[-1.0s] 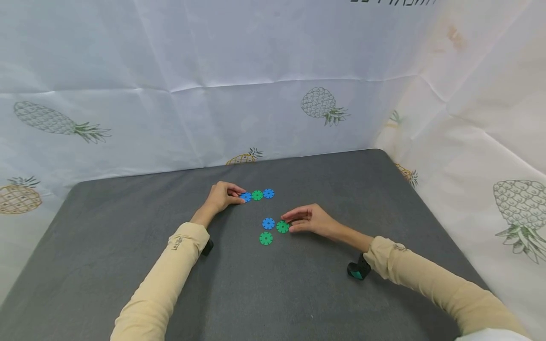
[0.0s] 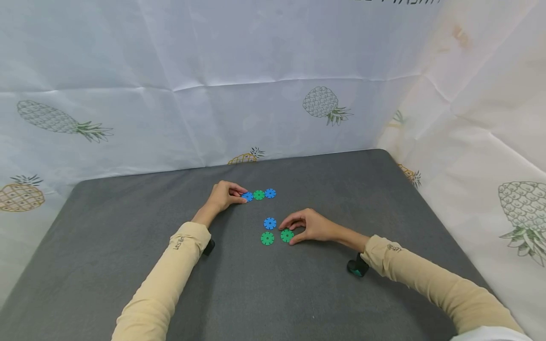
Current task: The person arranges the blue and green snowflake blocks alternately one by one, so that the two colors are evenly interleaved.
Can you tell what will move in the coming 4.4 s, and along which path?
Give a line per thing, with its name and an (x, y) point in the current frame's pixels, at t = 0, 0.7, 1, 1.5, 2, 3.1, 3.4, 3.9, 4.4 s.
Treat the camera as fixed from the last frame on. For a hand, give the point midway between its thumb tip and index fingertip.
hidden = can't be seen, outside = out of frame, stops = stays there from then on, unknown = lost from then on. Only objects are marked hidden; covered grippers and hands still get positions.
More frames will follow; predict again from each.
green snowflake block: (288, 236) (291, 229) (293, 223) (300, 218) (300, 210) (290, 194) (287, 192) (284, 191) (283, 192)
right hand: (285, 239) (290, 231) (294, 224) (300, 219) (301, 212) (290, 194) (287, 191) (282, 191) (281, 192)

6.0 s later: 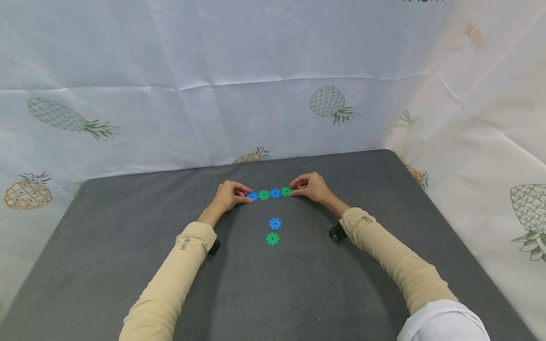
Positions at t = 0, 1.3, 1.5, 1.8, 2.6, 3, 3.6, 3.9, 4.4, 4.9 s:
blue snowflake block: (275, 224) (275, 224) (275, 224) (275, 224) (275, 224) (275, 225) (281, 229) (280, 229) (280, 230) (282, 234)
right hand: (291, 191) (295, 202) (290, 210) (283, 220) (273, 222) (271, 223) (268, 221) (279, 224) (282, 226) (283, 234)

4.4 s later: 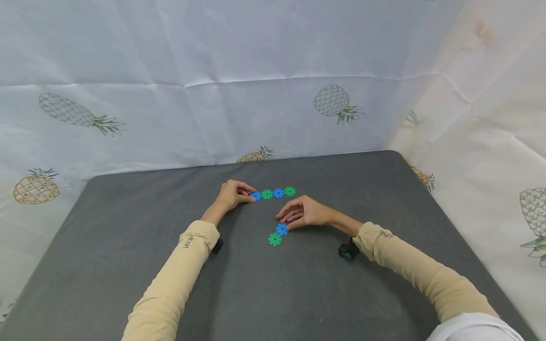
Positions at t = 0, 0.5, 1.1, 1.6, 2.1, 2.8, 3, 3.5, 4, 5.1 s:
blue snowflake block: (282, 229) (284, 234) (283, 233) (287, 226) (293, 219) (304, 210) (306, 206) (314, 193) (314, 189) (306, 184)
right hand: (283, 225) (285, 233) (283, 236) (288, 227) (295, 220) (306, 210) (308, 206) (316, 194) (318, 190) (308, 184)

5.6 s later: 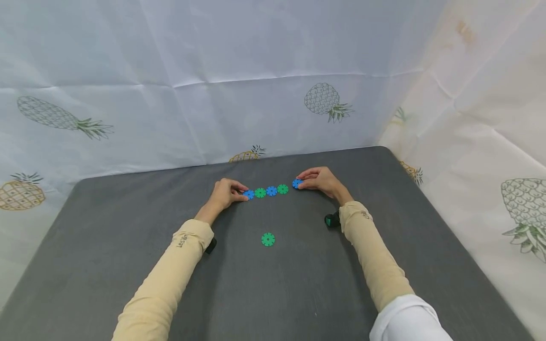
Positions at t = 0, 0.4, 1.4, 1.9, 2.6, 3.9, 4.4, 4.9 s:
right hand: (299, 182) (298, 183) (296, 188) (298, 189) (296, 188) (306, 182) (306, 193) (301, 208)

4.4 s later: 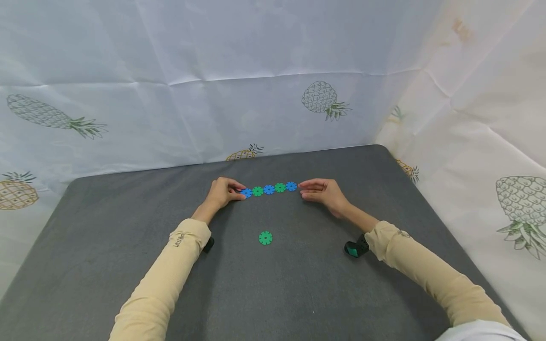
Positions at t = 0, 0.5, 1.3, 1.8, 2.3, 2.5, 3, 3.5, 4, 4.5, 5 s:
green snowflake block: (265, 238) (265, 238) (265, 238) (265, 239) (266, 240) (266, 240) (274, 235) (281, 228) (286, 224) (292, 213) (302, 207)
right hand: (303, 191) (299, 207) (273, 239) (266, 240) (264, 242) (265, 242) (274, 237) (281, 230) (288, 225) (295, 214) (306, 207)

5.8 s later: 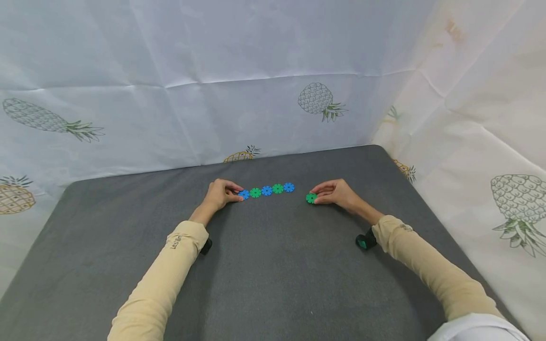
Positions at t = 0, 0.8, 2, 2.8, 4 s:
green snowflake block: (311, 198) (310, 188) (301, 186) stops
right hand: (315, 198) (313, 187) (302, 186) stops

